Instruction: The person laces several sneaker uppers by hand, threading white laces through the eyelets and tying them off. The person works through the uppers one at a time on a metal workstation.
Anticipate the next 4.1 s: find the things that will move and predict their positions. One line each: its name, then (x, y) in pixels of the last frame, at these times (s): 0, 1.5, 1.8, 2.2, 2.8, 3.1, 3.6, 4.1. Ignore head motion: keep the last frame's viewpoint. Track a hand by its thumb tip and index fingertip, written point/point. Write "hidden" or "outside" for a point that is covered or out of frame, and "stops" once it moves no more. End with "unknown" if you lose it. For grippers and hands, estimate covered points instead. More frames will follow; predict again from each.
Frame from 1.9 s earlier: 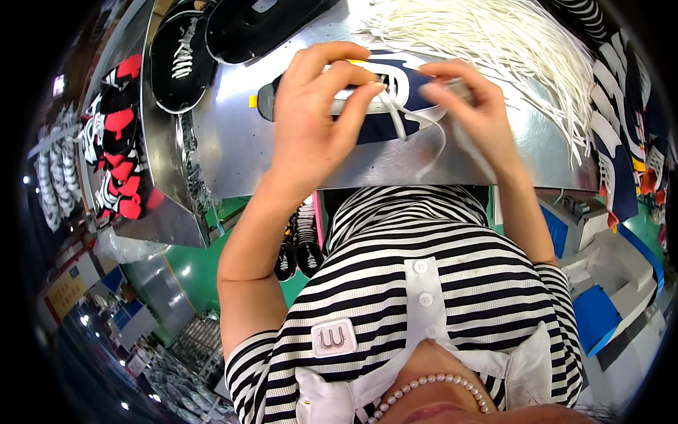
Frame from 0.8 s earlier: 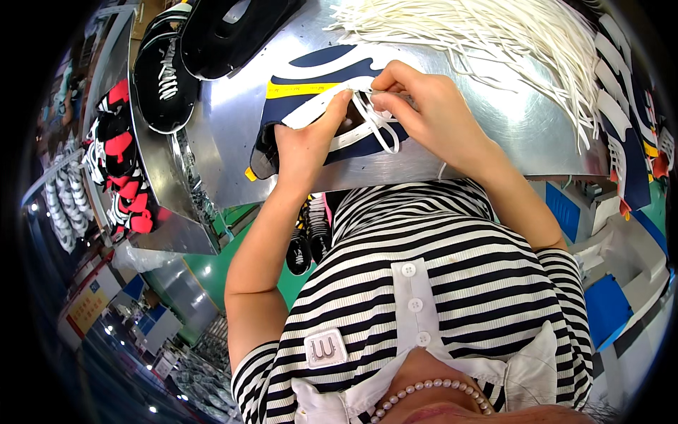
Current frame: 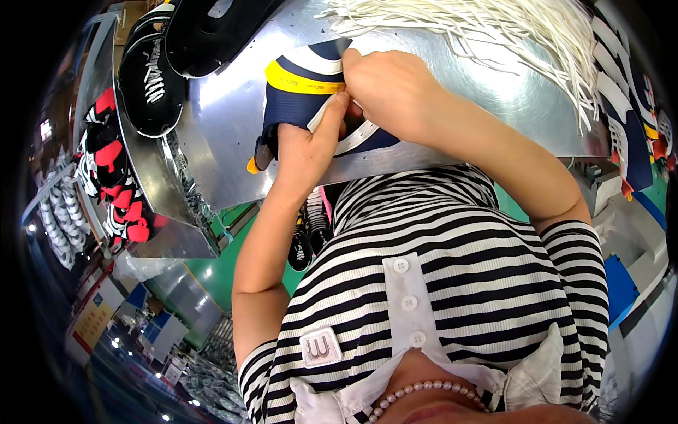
navy and white sneaker upper: (323, 101) (332, 101) (334, 102) (330, 107) (328, 124) (330, 127) (326, 137) (324, 134)
white shoelace: hidden (354, 96) (355, 98) (352, 104) (359, 135) (357, 136) (345, 137) (345, 137)
lacing hook tool: hidden (372, 116) (367, 118) (361, 115) (352, 111) (371, 69) (342, 93) (351, 112)
left hand: (345, 93)/(350, 101) (345, 118)/(317, 112) (353, 125)/(334, 120) (354, 135)/(341, 116) (357, 151)/(345, 148) (362, 158)/(343, 145) (329, 124)/(305, 113) (327, 125)/(303, 112)
right hand: (357, 95)/(360, 86) (374, 123)/(373, 100) (370, 121)/(378, 101) (363, 123)/(372, 107) (362, 120)/(354, 112) (347, 90)/(333, 82) (322, 110)/(320, 106) (349, 119)/(346, 102)

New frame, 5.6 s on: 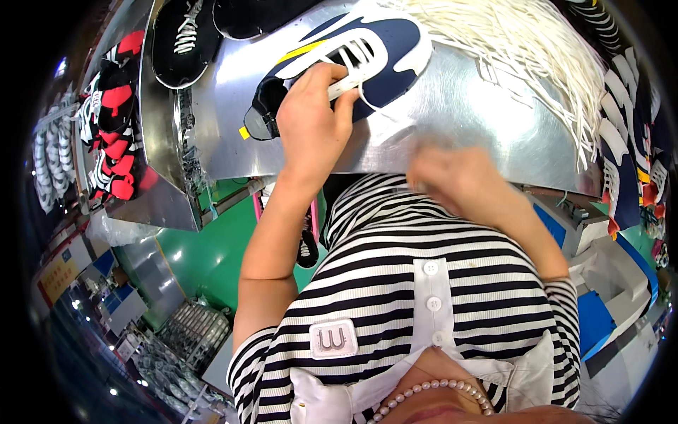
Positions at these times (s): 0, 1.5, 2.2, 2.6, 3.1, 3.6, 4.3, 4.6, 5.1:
navy and white sneaker upper: (341, 69) (371, 81) (379, 79) (379, 85) (361, 98) (374, 97) (355, 108) stops
white shoelace: (362, 79) (408, 77) (406, 82) (407, 83) (380, 111) (382, 111) stops
lacing hook tool: hidden (444, 50) (435, 121) (414, 99) hidden hidden (400, 75) (404, 94) (424, 86)
left hand: (356, 91)/(341, 78) (389, 110)/(385, 88) (399, 107)/(381, 93) (401, 118)/(393, 108) (373, 126)/(378, 123) (383, 131)/(380, 118) (376, 94)/(349, 70) (369, 98)/(346, 72) (367, 104)/(349, 71)
right hand: (426, 182)/(420, 174) (412, 50)/(409, 41) (427, 119)/(433, 107) (406, 113)/(422, 99) (398, 115)/(388, 99) unknown

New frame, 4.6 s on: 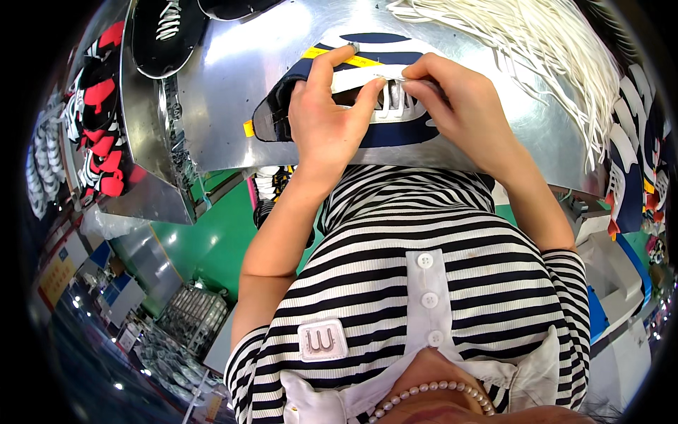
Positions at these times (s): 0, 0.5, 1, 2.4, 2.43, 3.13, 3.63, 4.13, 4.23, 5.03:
navy and white sneaker upper: (358, 93) (364, 93) (365, 92) (368, 77) (365, 76) (380, 94) (378, 96) (381, 113) (373, 109) (290, 52)
white shoelace: (393, 101) (393, 101) (389, 106) (392, 68) (392, 67) outside stops
lacing hook tool: (415, 83) (438, 75) (404, 105) (415, 104) (413, 106) (443, 59) (456, 80) (433, 88) (435, 96) (375, 51)
left hand: (375, 84)/(349, 55) (374, 91)/(353, 55) (381, 97)/(361, 56) (385, 102)/(366, 89) (384, 102)/(365, 89) (384, 127)/(383, 101) (334, 150)/(316, 129) (321, 106)/(344, 84) (309, 89)/(342, 73) (271, 33)/(298, 17)
right hand: (410, 87)/(418, 80) (419, 87)/(426, 69) (402, 96)/(394, 81) (415, 106)/(418, 106) (415, 109)/(419, 108) (427, 62)/(431, 46) (431, 76)/(431, 61) (426, 108)/(389, 71) (423, 118)/(382, 79) (376, 65)/(357, 39)

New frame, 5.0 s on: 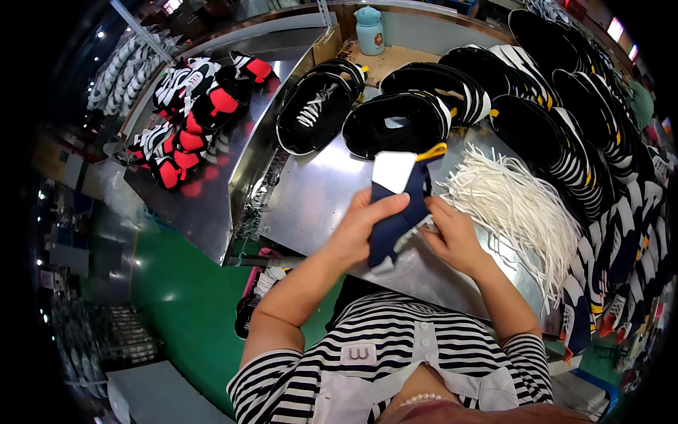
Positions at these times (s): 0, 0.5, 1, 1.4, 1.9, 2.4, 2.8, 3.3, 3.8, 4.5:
navy and white sneaker upper: (399, 207) (305, 101) (328, 104) stops
navy and white sneaker upper: (397, 125) (397, 125) (397, 125) (394, 138) (390, 225) (396, 222) (396, 222) (402, 230) (418, 212) (415, 225)
white shoelace: hidden hidden hidden hidden (472, 252) (474, 270) (459, 269) (416, 244) (436, 242) (437, 260)
lacing hook tool: (429, 223) (464, 231) (497, 217) (526, 203) (516, 233) (519, 256) (499, 253) (439, 229) (464, 243) (464, 251)
left hand: (402, 195)/(410, 192) (345, 96)/(331, 94) (406, 136)/(397, 121) (450, 134)/(425, 116) (338, 202)/(347, 197) (455, 263)/(463, 259) (406, 260)/(411, 241) (421, 209)/(420, 225) (437, 211)/(440, 219) (435, 239)/(436, 233)
right hand: (426, 230)/(424, 213) (456, 228)/(457, 223) (486, 175)/(486, 169) (512, 206)/(513, 195) (509, 225)/(504, 216) (510, 255)/(502, 252) (479, 252)/(475, 247) (426, 225)/(424, 226) (448, 234)/(443, 240) (454, 250)/(456, 243)

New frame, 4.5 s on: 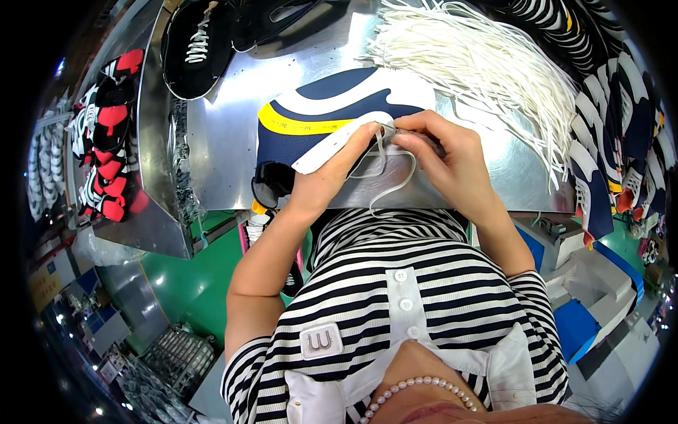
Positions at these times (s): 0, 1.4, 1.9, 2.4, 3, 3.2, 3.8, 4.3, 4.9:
navy and white sneaker upper: (339, 122) (322, 103) (318, 92) (298, 58) (335, 128) (338, 124) (338, 121) (330, 126) (347, 122)
white shoelace: (383, 159) (360, 144) (367, 132) (383, 138) (378, 137) (382, 136) (378, 122) (381, 137) (382, 164)
lacing hook tool: (415, 136) (419, 63) (382, 102) (473, 227) (400, 105) (405, 105) hidden hidden (442, 108)
left hand: (370, 131)/(372, 122) (337, 139)/(332, 120) (340, 125)/(342, 107) (297, 106)/(288, 85) (369, 136)/(360, 127) (371, 129)/(360, 125) (364, 141)/(362, 127) (335, 143)/(342, 135) (379, 139)/(374, 144)
right hand: (400, 139)/(401, 128) (376, 74)/(390, 56) (354, 113)/(364, 120) (457, 228)/(454, 221) (376, 110)/(373, 104) (386, 106)/(393, 91) (391, 148)/(390, 138) (410, 135)/(418, 119) (408, 118)/(426, 91)

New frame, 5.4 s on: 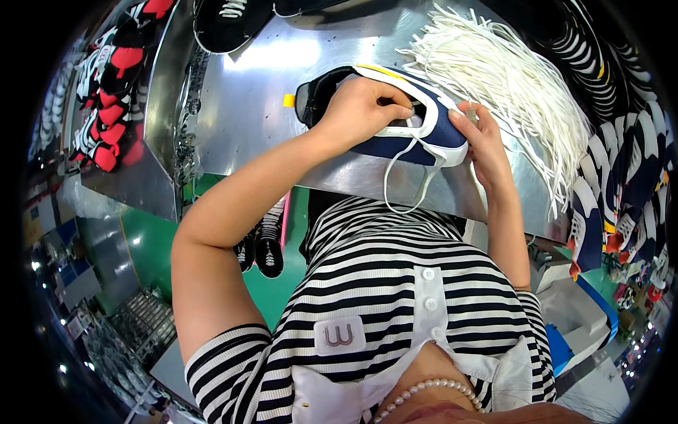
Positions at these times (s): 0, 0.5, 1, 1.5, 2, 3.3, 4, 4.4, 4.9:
navy and white sneaker upper: (383, 114) (389, 105) (397, 103) (403, 104) (387, 111) (386, 118) (392, 125) (392, 120) (389, 120)
white shoelace: (405, 154) (340, 83) (453, 144) (436, 124) (418, 137) (425, 143) (413, 134) (413, 128) (406, 126)
lacing hook tool: (474, 114) (484, 114) (487, 120) (466, 113) (432, 113) (431, 95) (432, 136) (431, 161) hidden
left hand: (403, 112)/(403, 108) (237, 74)/(234, 71) (401, 133)/(402, 128) (398, 116)/(391, 96) (419, 103)/(408, 107) (413, 123)/(409, 107) (388, 157)/(386, 151) (396, 142)/(383, 124) (395, 151)/(387, 135)
right hand: (450, 111)/(455, 107) (465, 109)/(470, 99) (467, 111)/(482, 99) (443, 106)/(437, 104) (415, 112)/(431, 92) (432, 98)/(431, 91) (454, 90)/(453, 78) (423, 158)/(429, 144) (402, 143)/(411, 136)

